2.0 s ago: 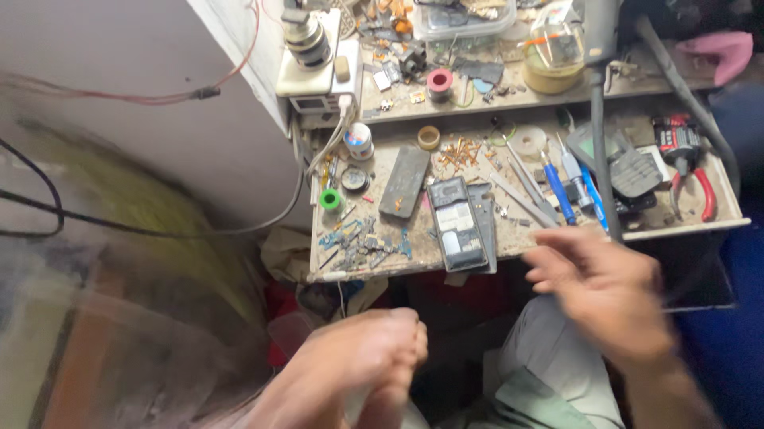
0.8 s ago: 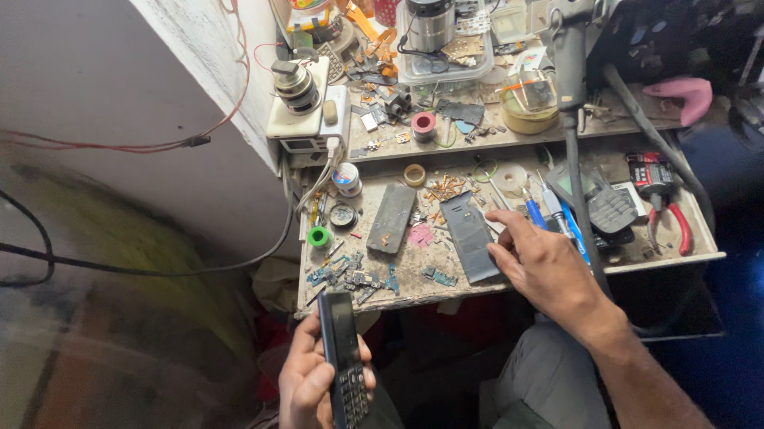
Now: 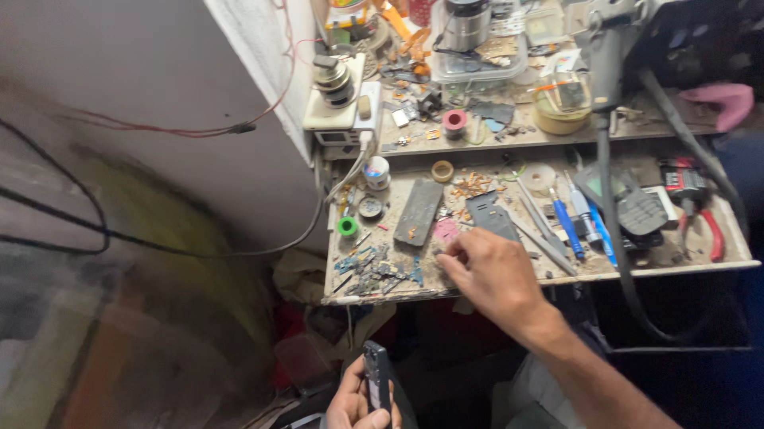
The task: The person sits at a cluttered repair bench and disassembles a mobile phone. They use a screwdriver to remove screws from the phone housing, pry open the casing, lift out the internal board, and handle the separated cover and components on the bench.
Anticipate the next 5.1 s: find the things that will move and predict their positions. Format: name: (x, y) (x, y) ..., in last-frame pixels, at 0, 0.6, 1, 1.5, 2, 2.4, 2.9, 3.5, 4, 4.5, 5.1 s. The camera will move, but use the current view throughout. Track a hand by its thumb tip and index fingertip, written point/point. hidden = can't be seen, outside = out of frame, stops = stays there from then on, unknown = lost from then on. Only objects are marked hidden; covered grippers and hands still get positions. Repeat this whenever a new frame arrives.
black keypad mobile phone: (378, 384) (381, 381) (391, 377) (398, 383) (397, 387) (392, 394) (415, 369) (450, 404) (453, 411) (456, 412) (459, 408)
small grey-handled screwdriver: (580, 205) (580, 205) (580, 205) (580, 205) (587, 211) (604, 208) (663, 244) (534, 413) outside outside outside
left hand: (387, 410)/(374, 352) (394, 392)/(383, 352) (418, 390)/(400, 353) (418, 390)/(403, 351) (415, 395)/(402, 357) (410, 400)/(401, 363) (373, 345)/(410, 309) (412, 354)/(453, 321) (421, 370)/(455, 335) (430, 375)/(454, 336) (445, 382)/(458, 337)
right hand: (443, 262)/(456, 260) (570, 208)/(575, 203) (580, 221)/(600, 217) (581, 220)/(610, 227) (584, 232)/(609, 229) (599, 225)/(624, 229) (658, 253)/(631, 239) (532, 393)/(521, 361) (486, 391)/(479, 361) (495, 401)/(489, 372) (501, 403)/(495, 376)

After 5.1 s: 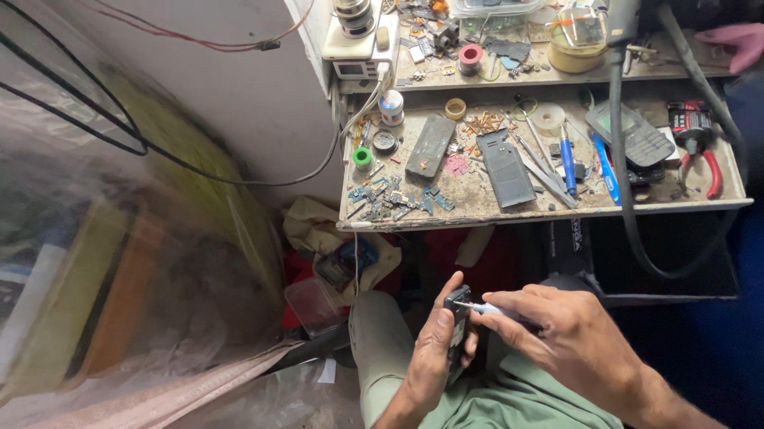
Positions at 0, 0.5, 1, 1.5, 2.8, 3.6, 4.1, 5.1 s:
black keypad mobile phone: (456, 331) (458, 309) (470, 209) (467, 205) (431, 250) (434, 257) (435, 256) (442, 237)
small grey-handled screwdriver: (495, 312) (478, 291) (516, 185) (506, 170) (522, 147) (500, 208) (500, 210) (512, 175)
left hand: (444, 310)/(457, 276) (454, 290)/(464, 262) (464, 178)/(478, 166) (465, 169)/(478, 159) (404, 211)/(435, 188) (407, 219)/(451, 200) (406, 220)/(451, 199) (427, 206)/(456, 195)
right hand: (495, 324)/(491, 302) (488, 311)/(489, 289) (505, 191)/(501, 168) (508, 174)/(509, 146) (518, 174)/(526, 170) (488, 222)/(484, 200) (486, 221)/(486, 201) (481, 214)/(494, 199)

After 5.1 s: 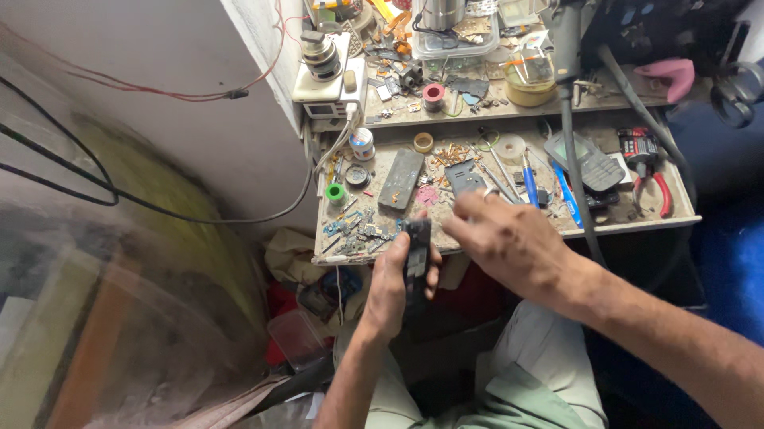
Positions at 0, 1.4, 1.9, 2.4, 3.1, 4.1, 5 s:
black keypad mobile phone: (417, 265) (433, 215) (430, 215) (411, 215) (412, 215) (424, 212) (428, 193)
small grey-handled screwdriver: (477, 203) (483, 183) (491, 179) (496, 180) (473, 209) (467, 222) (472, 202)
left hand: (400, 235)/(428, 222) (421, 186)/(444, 175) (417, 184)/(443, 174) (378, 183)/(424, 170) (371, 182)/(430, 187) (404, 186)/(440, 201) (409, 163)/(446, 180)
right hand: (451, 241)/(462, 226) (472, 186)/(472, 168) (478, 191)/(476, 173) (490, 188)/(489, 183) (477, 219)/(473, 202) (455, 236)/(464, 217) (457, 212)/(464, 195)

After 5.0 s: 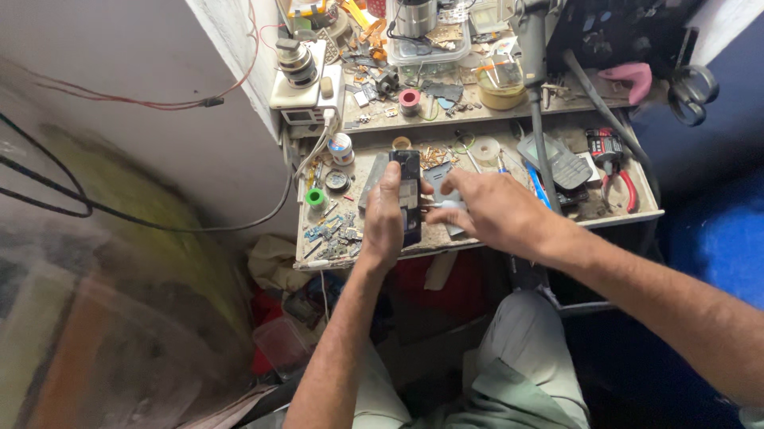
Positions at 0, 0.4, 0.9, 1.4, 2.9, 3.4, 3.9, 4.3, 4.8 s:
black keypad mobile phone: (407, 197) (415, 194) (412, 195) (413, 198) (408, 199) (381, 221) (389, 225) (395, 225) (395, 223)
small grey-handled screwdriver: (450, 205) (443, 203) (455, 202) (444, 201) (487, 231) (467, 226) (444, 218) (425, 221) (424, 218)
left hand: (386, 168)/(424, 184) (395, 160)/(430, 183) (392, 162)/(430, 187) (392, 164)/(430, 188) (393, 207)/(376, 168) (394, 221)/(391, 197) (395, 228)/(394, 197) (398, 227)/(400, 201) (400, 220)/(401, 195)
right hand: (435, 215)/(442, 198) (441, 206)/(456, 196) (444, 215)/(447, 187) (446, 200)/(448, 193) (446, 209)/(451, 214) (458, 243)/(444, 206) (430, 225)/(431, 210) (427, 223)/(447, 227) (422, 223)/(444, 220)

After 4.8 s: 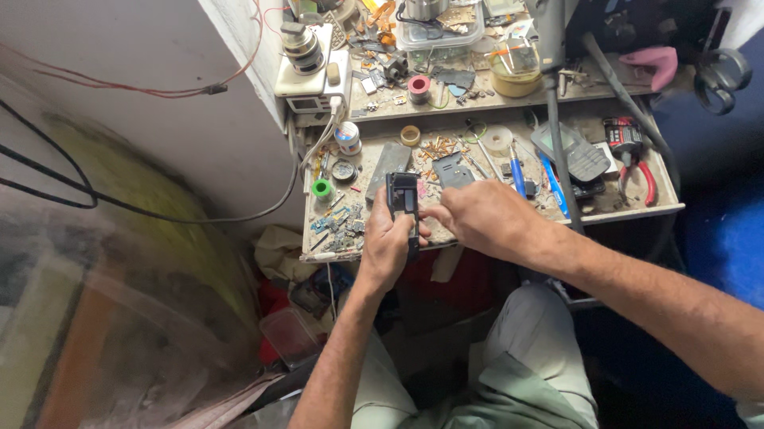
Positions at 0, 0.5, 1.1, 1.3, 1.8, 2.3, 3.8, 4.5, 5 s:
small grey-handled screwdriver: (433, 210) (434, 209) (435, 209) (435, 209) (443, 211) (435, 211) (457, 205) (460, 191) (463, 180)
left hand: (408, 212)/(410, 186) (410, 209)/(411, 184) (411, 209)/(413, 183) (410, 211)/(410, 179) (407, 214)/(409, 174) (405, 215)/(406, 173) (400, 211)/(406, 177) (386, 192)/(398, 169) (392, 191)/(398, 161)
right hand: (430, 215)/(454, 212) (427, 215)/(453, 202) (432, 232)/(446, 215) (430, 218)/(463, 210) (430, 223)/(456, 204) (434, 210)/(441, 193) (452, 217)/(448, 193) (478, 190)/(483, 186) (456, 192)/(449, 165)

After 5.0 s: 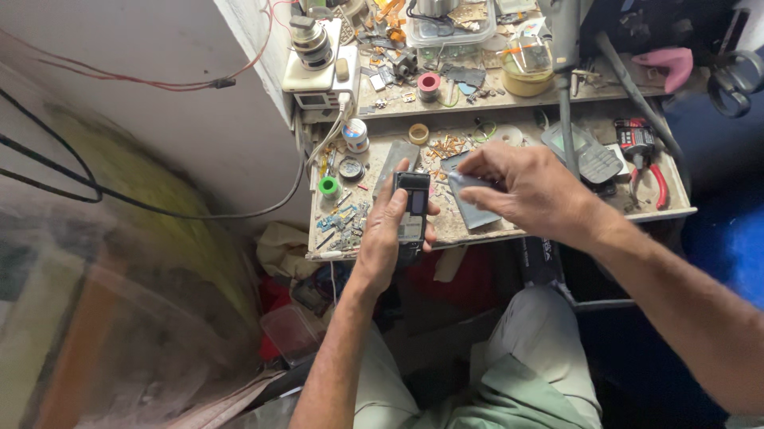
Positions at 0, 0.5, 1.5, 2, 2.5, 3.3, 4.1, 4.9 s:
small grey-handled screwdriver: (472, 181) (450, 178) (441, 184) (446, 182) (431, 181) (444, 188) (453, 182) (437, 180)
left hand: (398, 191)/(404, 161) (402, 195)/(405, 161) (400, 206)/(406, 168) (403, 205)/(409, 167) (417, 209)/(412, 168) stops
right hand: (465, 193)/(458, 166) (434, 188)/(429, 166) (431, 197)/(422, 176) (431, 195)/(427, 175) (432, 182)/(448, 189) (434, 199)/(443, 181) (439, 187)/(436, 168) (439, 181)/(440, 168)

